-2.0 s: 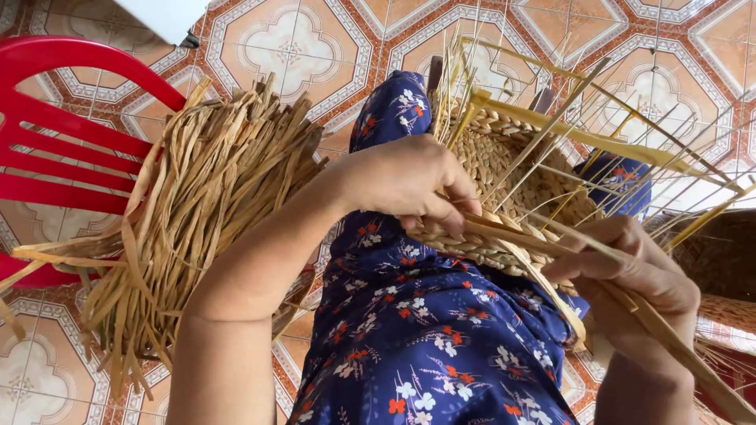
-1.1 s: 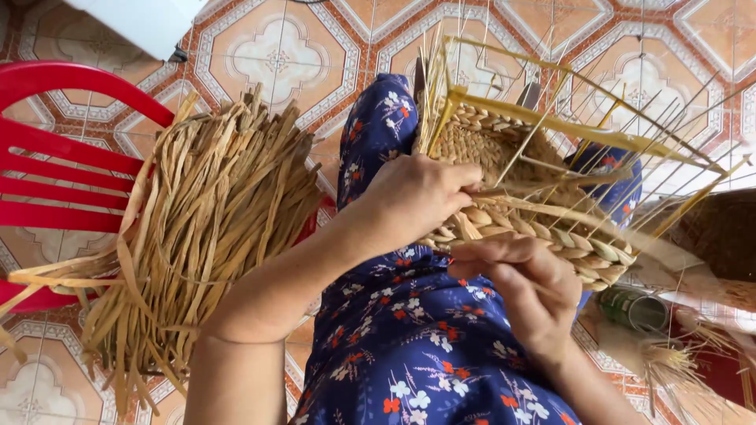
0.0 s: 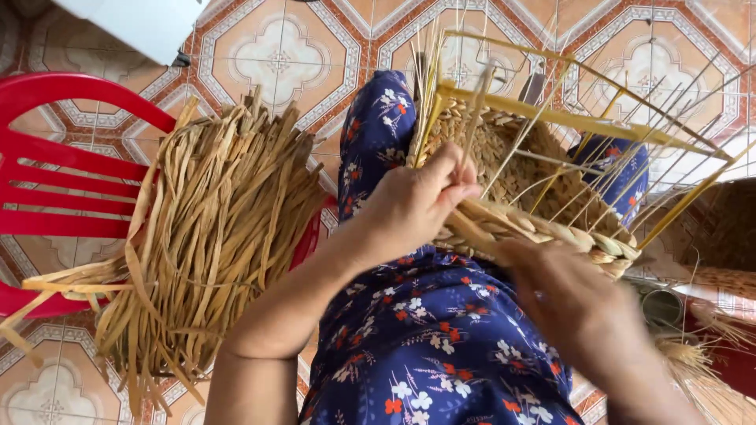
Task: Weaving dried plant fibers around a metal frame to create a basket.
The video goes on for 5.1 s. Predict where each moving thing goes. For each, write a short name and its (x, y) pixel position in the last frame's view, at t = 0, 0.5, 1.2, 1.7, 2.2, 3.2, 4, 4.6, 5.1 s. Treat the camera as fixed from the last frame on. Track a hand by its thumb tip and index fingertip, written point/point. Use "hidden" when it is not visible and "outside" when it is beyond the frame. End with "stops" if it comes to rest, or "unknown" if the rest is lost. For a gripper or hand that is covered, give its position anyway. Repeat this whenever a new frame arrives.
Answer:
woven basket on yellow metal frame: (532, 159) (537, 153) (546, 164) (542, 164) (538, 170) (548, 165) (541, 162) (538, 163) (533, 156)
left hand: (472, 184)/(462, 169) (464, 203)/(465, 190) (493, 205)/(498, 197) (466, 190)/(467, 181) (511, 223)/(498, 207) (527, 226)/(541, 216) (489, 212)/(491, 194) (521, 266)/(516, 256) (526, 198)/(521, 190)
right hand: (507, 280)/(500, 256) (506, 200)/(513, 187) (563, 252)/(597, 219) (558, 269)/(584, 250) (598, 259)/(605, 244) (543, 251)/(578, 223) (555, 283)/(571, 267) (529, 236)/(565, 209) (562, 212)/(556, 191)

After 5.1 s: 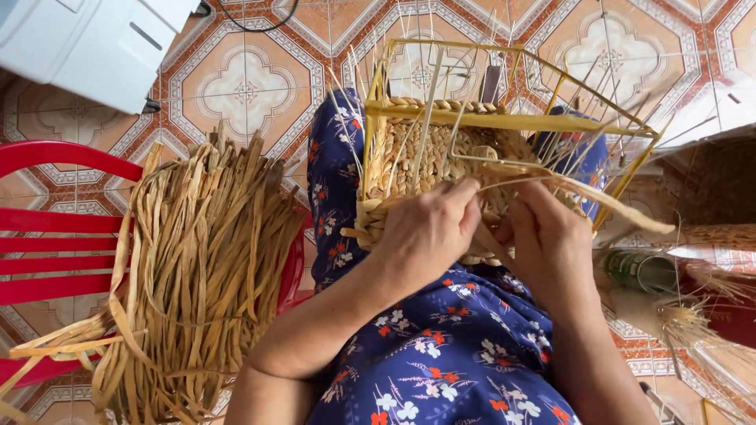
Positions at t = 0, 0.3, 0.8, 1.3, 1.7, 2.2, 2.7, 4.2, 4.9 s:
left hand: (478, 195)/(473, 187) (473, 200)/(469, 208) (460, 182)/(465, 173) (353, 183)/(348, 151) (374, 184)/(367, 143) (366, 183)/(359, 147) (465, 226)/(500, 219) (496, 216)/(501, 213) (507, 228)/(502, 213)
right hand: (516, 202)/(507, 183) (511, 187)/(502, 177) (557, 217)/(543, 195) (602, 233)/(582, 223) (662, 252)/(645, 249) (748, 273)/(722, 272) (510, 288)/(546, 259) (565, 287)/(563, 266) (537, 292)/(545, 278)

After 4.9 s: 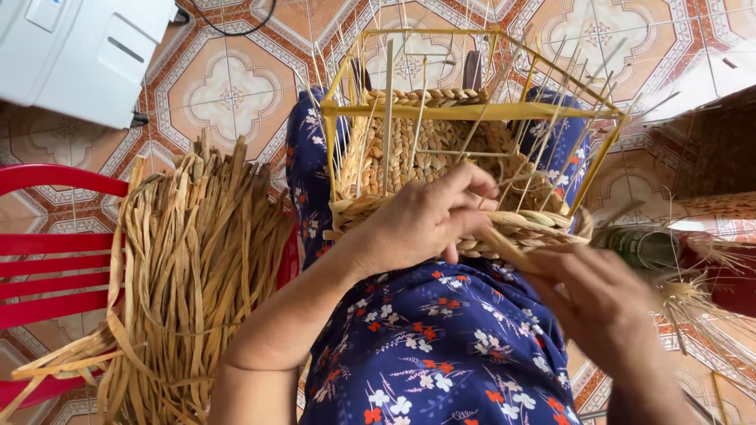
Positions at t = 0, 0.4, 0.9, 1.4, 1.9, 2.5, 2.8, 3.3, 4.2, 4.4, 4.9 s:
left hand: (487, 210)/(481, 196) (491, 209)/(479, 202) (500, 203)/(493, 193) (502, 203)/(506, 195) (514, 198)/(508, 185) (512, 207)/(504, 205) (505, 206)/(507, 195) (538, 212)/(545, 199) (549, 232)/(548, 199) (536, 205)/(527, 199) (533, 197)/(529, 193)
right hand: (525, 274)/(532, 258) (526, 226)/(521, 210) (651, 228)/(613, 217) (584, 232)/(588, 221) (498, 279)/(508, 268) (545, 218)/(545, 208) (611, 188)/(598, 188) (585, 242)/(581, 214) (626, 233)/(637, 227) (566, 220)/(564, 203) (632, 231)/(612, 221)

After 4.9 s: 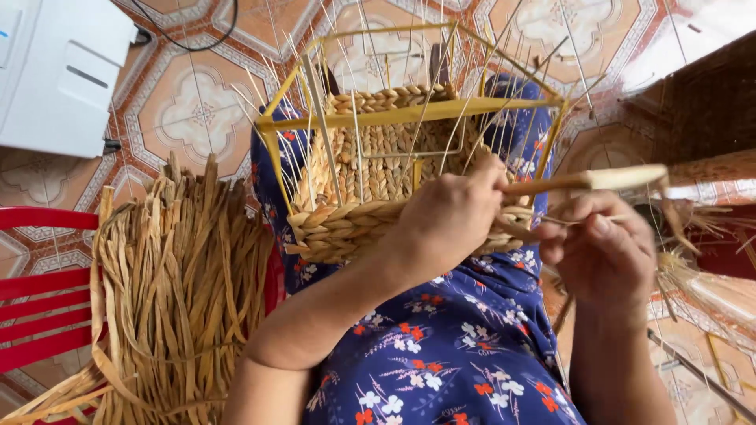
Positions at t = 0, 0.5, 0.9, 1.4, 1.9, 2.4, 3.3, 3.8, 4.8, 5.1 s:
woven basket on yellow metal frame: (404, 150) (404, 147) (402, 144) (403, 153) (400, 155) (400, 148) (381, 157) (460, 137) (392, 113) (365, 111)
left hand: (500, 189)/(496, 185) (514, 196)/(516, 181) (508, 209)/(498, 154) (522, 227)/(504, 219) (508, 206)/(505, 196) (525, 146)/(564, 88) (534, 172)/(539, 151) (247, 171)/(237, 157) (263, 148)/(255, 138) (258, 148)/(259, 136)
right hand: (595, 214)/(575, 207) (565, 206)/(565, 200) (551, 247)/(555, 237) (537, 197)/(537, 180) (545, 177)/(535, 163) (613, 179)/(577, 178) (557, 178)/(561, 163) (665, 164)/(634, 136) (306, 141)/(288, 122) (293, 93)/(288, 95)

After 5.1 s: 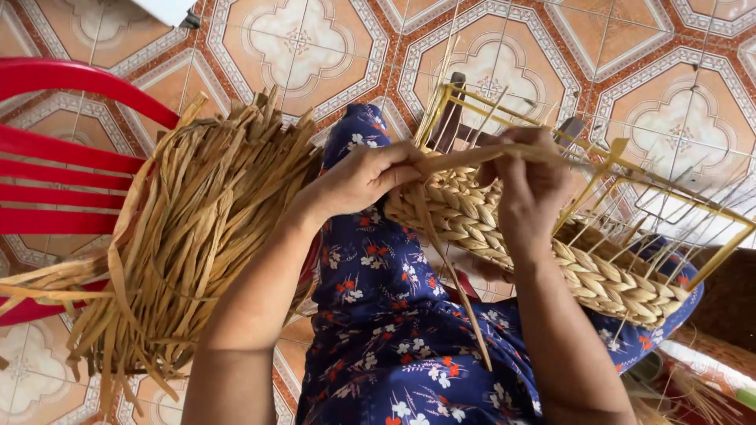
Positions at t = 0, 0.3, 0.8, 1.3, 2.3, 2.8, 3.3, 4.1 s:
left hand: (419, 175)/(426, 163) (428, 167)/(424, 169) (426, 144)/(428, 150) (443, 170)/(444, 165) (447, 170)/(459, 132) (454, 180)/(446, 172) (461, 180)/(463, 182) (474, 202)/(476, 186)
right hand: (495, 151)/(490, 152) (486, 210)/(480, 194) (460, 243)/(466, 220) (486, 174)/(477, 153) (495, 251)/(503, 237) (489, 194)/(496, 185) (508, 228)/(517, 198) (537, 214)/(527, 200)

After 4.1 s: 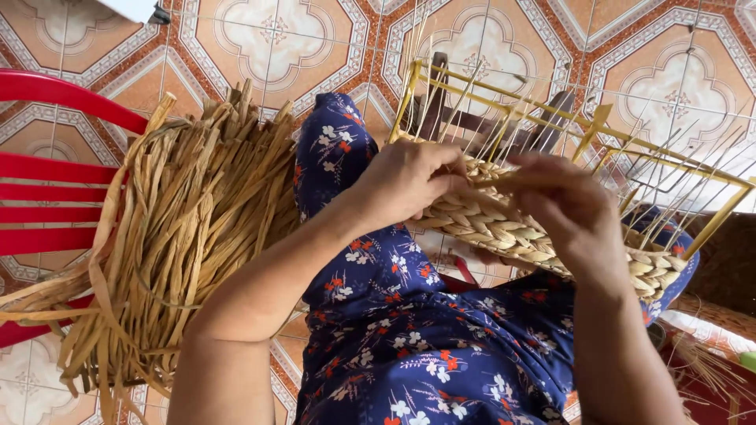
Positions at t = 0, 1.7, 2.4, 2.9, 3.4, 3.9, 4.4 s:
woven basket on yellow metal frame: (555, 195) (522, 187) (524, 164) (514, 170) (544, 177) stops
single dried fiber strand: hidden hidden (270, 174) (532, 267) (544, 259) (557, 250) (558, 253)
left hand: (458, 184)/(460, 168) (191, 173)/(174, 172) (278, 172)/(275, 168) (507, 284)/(521, 250) (455, 166)/(455, 155) (455, 165)/(454, 154) (434, 188)/(431, 184)
right hand: (522, 193)/(512, 179) (701, 230)/(675, 213) (685, 242)/(669, 240) (692, 303)/(675, 301) (644, 281)/(644, 269) (477, 180)/(482, 172) (456, 178)/(463, 159)

